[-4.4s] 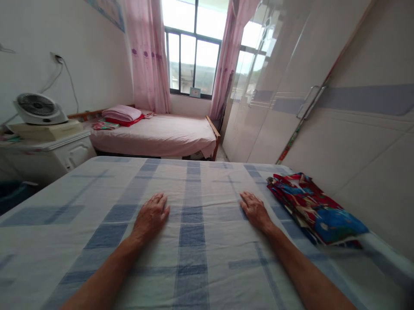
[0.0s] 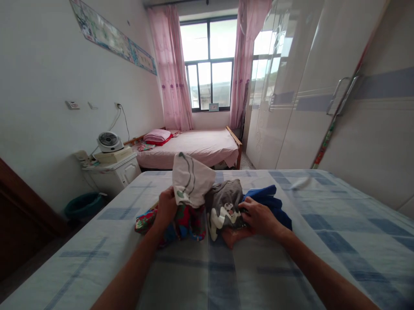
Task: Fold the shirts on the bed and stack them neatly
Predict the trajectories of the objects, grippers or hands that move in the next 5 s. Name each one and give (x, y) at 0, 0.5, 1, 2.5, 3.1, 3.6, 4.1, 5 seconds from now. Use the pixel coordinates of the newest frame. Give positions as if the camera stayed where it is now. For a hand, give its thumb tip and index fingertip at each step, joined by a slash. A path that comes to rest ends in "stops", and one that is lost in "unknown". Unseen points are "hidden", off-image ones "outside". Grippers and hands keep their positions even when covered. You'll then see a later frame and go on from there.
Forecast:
dark gray Snoopy T-shirt: (226, 205) (229, 198) (226, 198) (254, 191) (253, 189) (239, 173) (233, 192) (233, 192)
red and blue cartoon-print garment: (175, 226) (169, 220) (185, 218) (169, 226) (169, 226) (183, 212) (167, 243) (167, 243)
blue jersey with white lettering: (268, 205) (268, 205) (257, 213) (273, 215) (270, 211) (248, 203) (252, 227) (255, 218)
orange shirt: (237, 236) (237, 236) (237, 236) (241, 227) (234, 214) (199, 176) (196, 197) (196, 195)
white and pale yellow shirt: (191, 181) (204, 196) (191, 171) (201, 191) (201, 191) (179, 175) (167, 201) (167, 201)
left hand: (183, 192)/(186, 190) (204, 208)/(208, 203) (178, 162)/(179, 162) (232, 221)/(231, 223) (228, 200)/(228, 204) (183, 156)/(184, 156) (210, 205)/(212, 207) (221, 210)/(219, 200)
right hand: (244, 212)/(241, 211) (237, 221)/(235, 221) (242, 167)/(240, 168) (284, 173)/(283, 172) (278, 170)/(279, 169) (258, 162)/(256, 160) (233, 204)/(231, 212) (236, 210)/(232, 213)

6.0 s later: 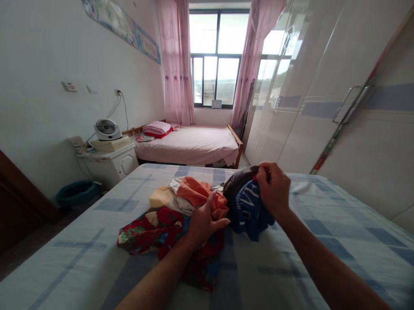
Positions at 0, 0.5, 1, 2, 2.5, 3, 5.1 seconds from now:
dark gray Snoopy T-shirt: (239, 181) (194, 168) (141, 130) (158, 185) (156, 183) (156, 183) hidden
red and blue cartoon-print garment: (168, 239) (181, 235) (135, 211) (157, 218) (101, 236) stops
blue jersey with white lettering: (250, 208) (226, 189) (168, 154) (187, 192) (170, 192) stops
orange shirt: (199, 194) (172, 177) (86, 140) (118, 192) stops
white and pale yellow shirt: (169, 196) (162, 194) (75, 177) hidden hidden hidden hidden
left hand: (227, 218)/(216, 193) (198, 177)/(199, 175) (142, 160)/(140, 144) (152, 206)/(154, 194) (154, 207)/(155, 193) (147, 215)/(154, 194) (154, 222)/(125, 205)
right hand: (251, 174)/(246, 175) (253, 208)/(250, 201) (252, 212)/(248, 206) unknown

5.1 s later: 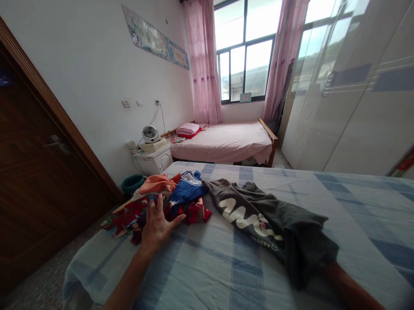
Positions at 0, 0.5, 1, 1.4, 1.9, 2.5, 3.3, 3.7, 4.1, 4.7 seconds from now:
dark gray Snoopy T-shirt: hidden hidden (271, 223) (263, 220) (286, 207) (247, 222) (273, 214) (303, 266) (304, 263) (292, 234)
red and blue cartoon-print garment: (139, 217) (142, 199) (147, 207) stops
orange shirt: (157, 184) (158, 174) (160, 178) stops
left hand: (181, 213)/(159, 196) (169, 187)/(174, 184) (184, 198)/(190, 189) (219, 187)/(217, 184) (192, 176)/(191, 175) (193, 188)/(198, 178) (242, 224)/(247, 230) (243, 212)/(243, 211) (260, 195)/(255, 190) (234, 154)/(231, 155)

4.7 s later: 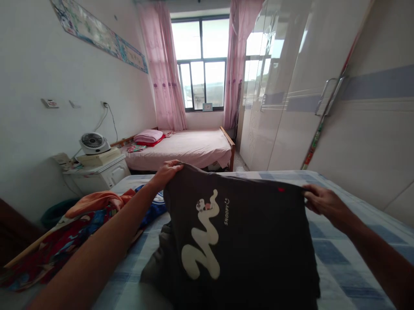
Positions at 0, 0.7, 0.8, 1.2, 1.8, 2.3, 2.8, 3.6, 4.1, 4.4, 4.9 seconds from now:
dark gray Snoopy T-shirt: (239, 237) (221, 203) (221, 213) (223, 242) (227, 239) (225, 229) (224, 225) (226, 238) (226, 238) (225, 238) (230, 219)
left hand: (186, 165)/(185, 166) (164, 227)/(175, 208) (164, 239)/(177, 224) (147, 292)/(156, 289) (164, 203)/(166, 198) (187, 188)/(182, 194) (180, 186)/(180, 179) (195, 224)/(193, 208) (180, 265)/(180, 252) (163, 296)/(166, 294) (175, 217)/(175, 214)
right hand: (302, 191)/(300, 192) (303, 222)/(298, 217) (298, 232)/(294, 227) unknown

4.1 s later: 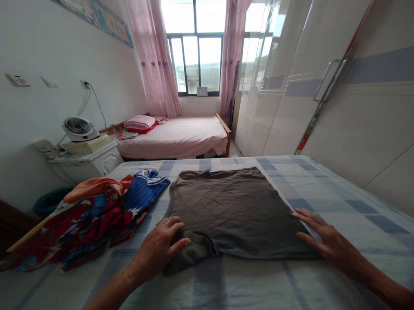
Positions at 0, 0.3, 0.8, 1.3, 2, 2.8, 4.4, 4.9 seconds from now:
dark gray Snoopy T-shirt: (230, 215) (228, 215) (233, 198) (228, 194) (228, 194) (224, 193) stops
left hand: (187, 239)/(186, 229) (173, 265)/(176, 263) (180, 198)/(179, 196) (177, 209)/(178, 197) (179, 210)/(182, 205) (202, 231)/(201, 209) unknown
right hand: (301, 235)/(293, 216) (314, 264)/(302, 252) (289, 194)/(286, 194) (280, 197)/(277, 186) (277, 196)/(273, 186) (257, 205)/(254, 193) (218, 206)/(212, 206) (219, 206)/(212, 206)

